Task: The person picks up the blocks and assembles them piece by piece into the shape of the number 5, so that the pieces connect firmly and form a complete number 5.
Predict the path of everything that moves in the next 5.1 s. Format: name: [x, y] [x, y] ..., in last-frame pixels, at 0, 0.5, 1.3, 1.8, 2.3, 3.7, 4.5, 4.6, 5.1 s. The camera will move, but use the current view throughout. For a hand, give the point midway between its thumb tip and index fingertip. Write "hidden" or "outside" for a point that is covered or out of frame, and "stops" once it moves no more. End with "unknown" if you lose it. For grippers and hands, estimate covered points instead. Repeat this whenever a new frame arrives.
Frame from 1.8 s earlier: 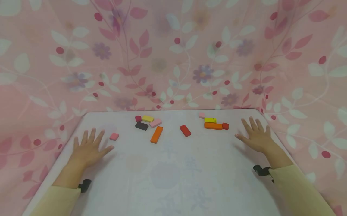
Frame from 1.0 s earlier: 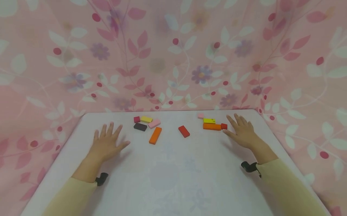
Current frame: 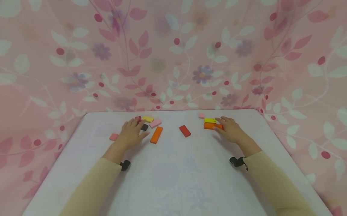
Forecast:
light pink rectangular block: [156, 123] [156, 123] [158, 122] [158, 122] [159, 122] [167, 121] [168, 121] stops
long orange block: [213, 126] [213, 126] [212, 126] [212, 126] [207, 126] [187, 120] [185, 121] stops
long orange block: [156, 135] [156, 135] [156, 135] [156, 135] [156, 135] [163, 134] stops
left hand: [145, 127] [151, 125] [155, 122] [153, 122] [156, 123] [165, 122] [168, 122] stops
right hand: [214, 124] [213, 125] [214, 127] [215, 127] [209, 128] [188, 121] [190, 121] [190, 121] [187, 120]

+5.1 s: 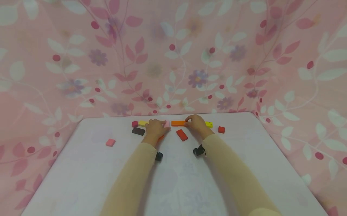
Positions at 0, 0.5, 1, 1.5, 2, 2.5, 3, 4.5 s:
small light pink square block: [198, 119] [198, 119] [198, 119] [198, 119] [198, 119] [198, 119] [198, 119] [189, 122]
right hand: [184, 123] [182, 122] [182, 122] [184, 121] [185, 122] [189, 117] [199, 117] [190, 121]

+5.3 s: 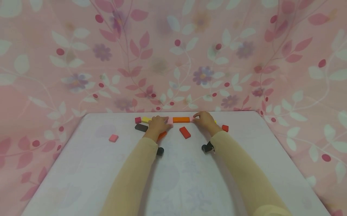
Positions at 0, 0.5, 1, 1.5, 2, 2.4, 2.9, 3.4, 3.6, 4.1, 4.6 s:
red rectangular block: [185, 133] [185, 133] [185, 133] [185, 133] [185, 133] [185, 133] [185, 133] [185, 133] [185, 133] [185, 133] [192, 130]
left hand: [169, 122] [169, 122] [169, 120] [166, 118] [153, 121] [144, 122] [137, 125] [139, 126] [139, 127] [140, 128] [144, 130]
right hand: [192, 119] [192, 119] [192, 118] [190, 117] [183, 122] [175, 125] [165, 131] [160, 133] [159, 134] [160, 135] [167, 135]

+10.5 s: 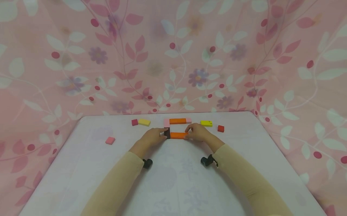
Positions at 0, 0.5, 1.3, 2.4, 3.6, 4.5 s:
right hand: [184, 136] [184, 136] [184, 136] [201, 125] [221, 127] [221, 130]

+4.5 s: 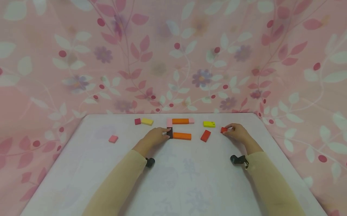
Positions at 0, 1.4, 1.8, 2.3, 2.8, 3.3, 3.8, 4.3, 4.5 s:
small red square block: [224, 130] [204, 131] [198, 134] [195, 137] stops
right hand: [224, 131] [204, 132] [197, 135] [194, 137] [194, 138] [193, 138] [193, 138] [192, 134] [189, 135]

